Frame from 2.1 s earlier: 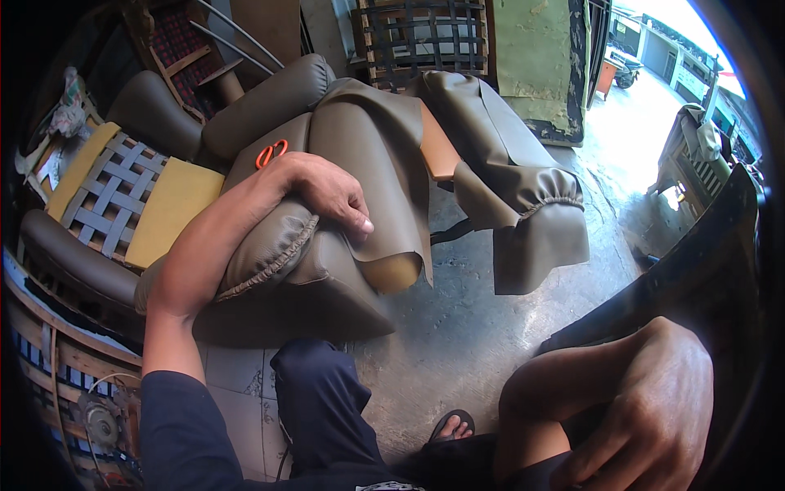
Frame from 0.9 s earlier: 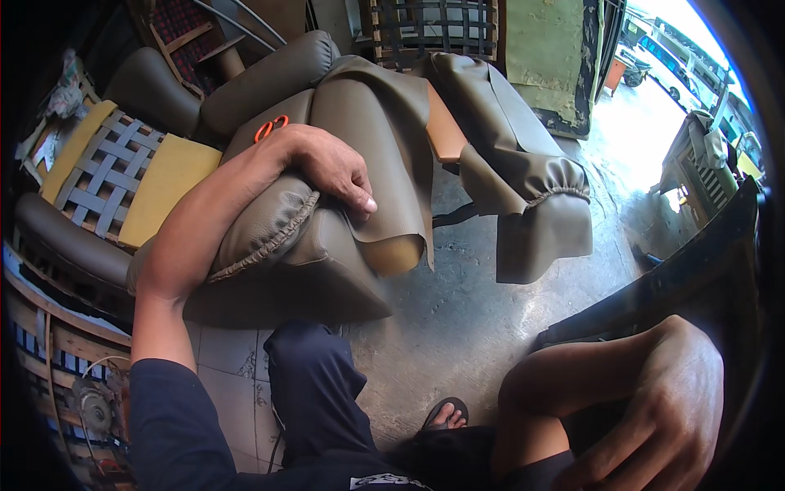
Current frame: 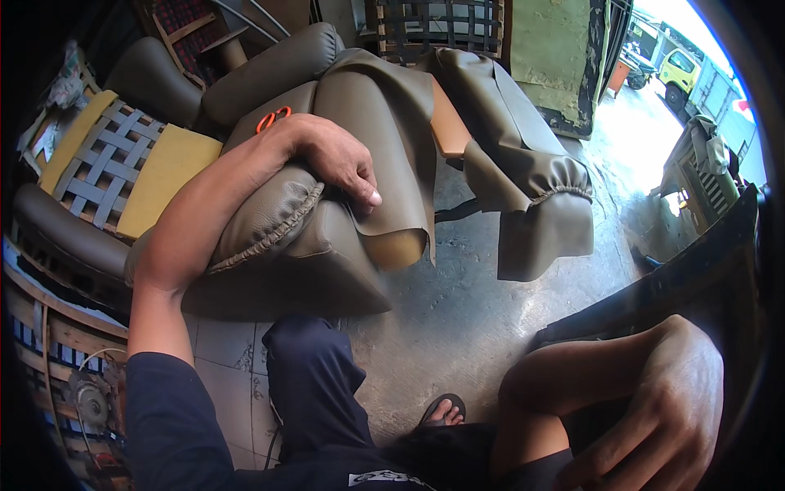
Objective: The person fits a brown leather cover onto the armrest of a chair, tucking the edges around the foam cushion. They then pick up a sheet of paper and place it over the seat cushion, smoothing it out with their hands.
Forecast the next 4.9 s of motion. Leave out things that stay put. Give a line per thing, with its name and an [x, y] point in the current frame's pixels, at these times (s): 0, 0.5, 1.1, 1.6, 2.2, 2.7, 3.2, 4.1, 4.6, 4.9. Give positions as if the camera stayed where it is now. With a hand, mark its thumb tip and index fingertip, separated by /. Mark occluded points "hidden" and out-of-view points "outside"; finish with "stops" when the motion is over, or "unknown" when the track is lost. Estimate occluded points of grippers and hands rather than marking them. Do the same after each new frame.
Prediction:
right hand: outside outside [647, 487]/[637, 490] [648, 467]/[637, 474] [641, 484]/outside outside outside [441, 314]/[440, 302] [413, 226]/[396, 221] [409, 203]/[385, 198]

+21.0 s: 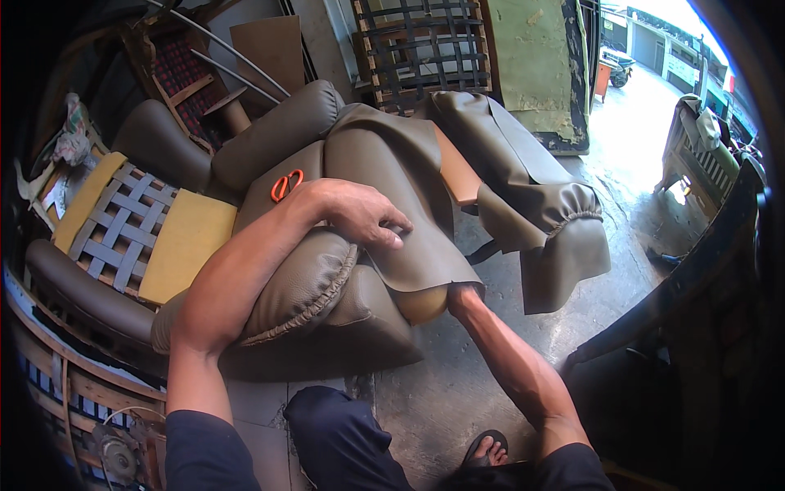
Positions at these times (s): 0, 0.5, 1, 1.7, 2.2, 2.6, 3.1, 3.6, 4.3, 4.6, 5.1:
orange-handled scissors: [286, 189] [286, 189] [286, 189] [286, 189] [288, 189] [263, 141] [451, 199] hidden hidden hidden hidden
left hand: [397, 246]/[405, 225] [396, 205]/[401, 188] [401, 235]/[410, 209] [349, 155]/[346, 150] [286, 206]/[283, 215] [250, 152]/[256, 159] [409, 168]/[393, 204] [364, 152]/[369, 149] [327, 92]/[327, 105] [371, 176]/[377, 166] [406, 233]/[416, 211]

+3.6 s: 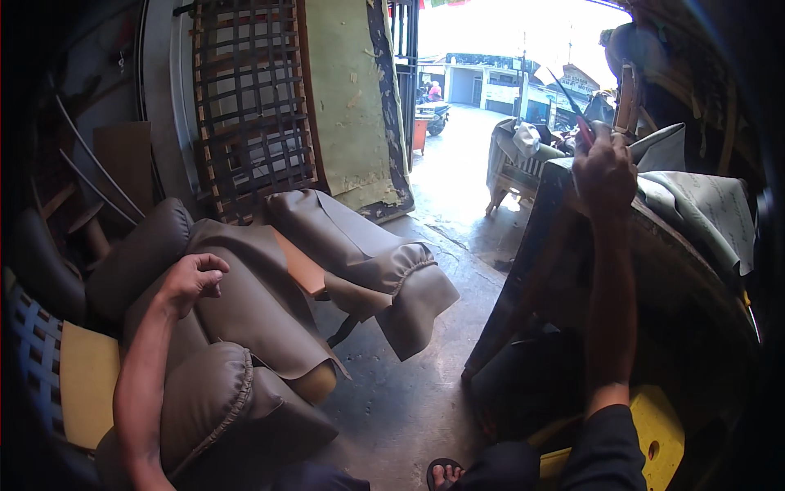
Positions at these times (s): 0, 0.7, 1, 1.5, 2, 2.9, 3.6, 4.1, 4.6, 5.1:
brown leather seat cover: [258, 298] [258, 298] [258, 298] [258, 298] [258, 298] [258, 298] [253, 314] [242, 302] [240, 310] [237, 303]
left hand: [227, 271]/[230, 267] [194, 224]/[196, 236] [236, 290]/[238, 281] [278, 332]/[279, 311] [262, 335]/[269, 314] [215, 330]/[193, 318] [211, 303]/[188, 311] [221, 307]/[190, 313] [232, 308]/[203, 308] [235, 309]/[206, 308]
right hand: [578, 138]/[596, 128] [476, 162]/[481, 140] [389, 239]/[390, 217] outside [229, 418]/[180, 409] [220, 310]/[217, 295] [258, 288]/[258, 289] [228, 261]/[234, 251] [208, 243]/[224, 236] [206, 229]/[207, 220]

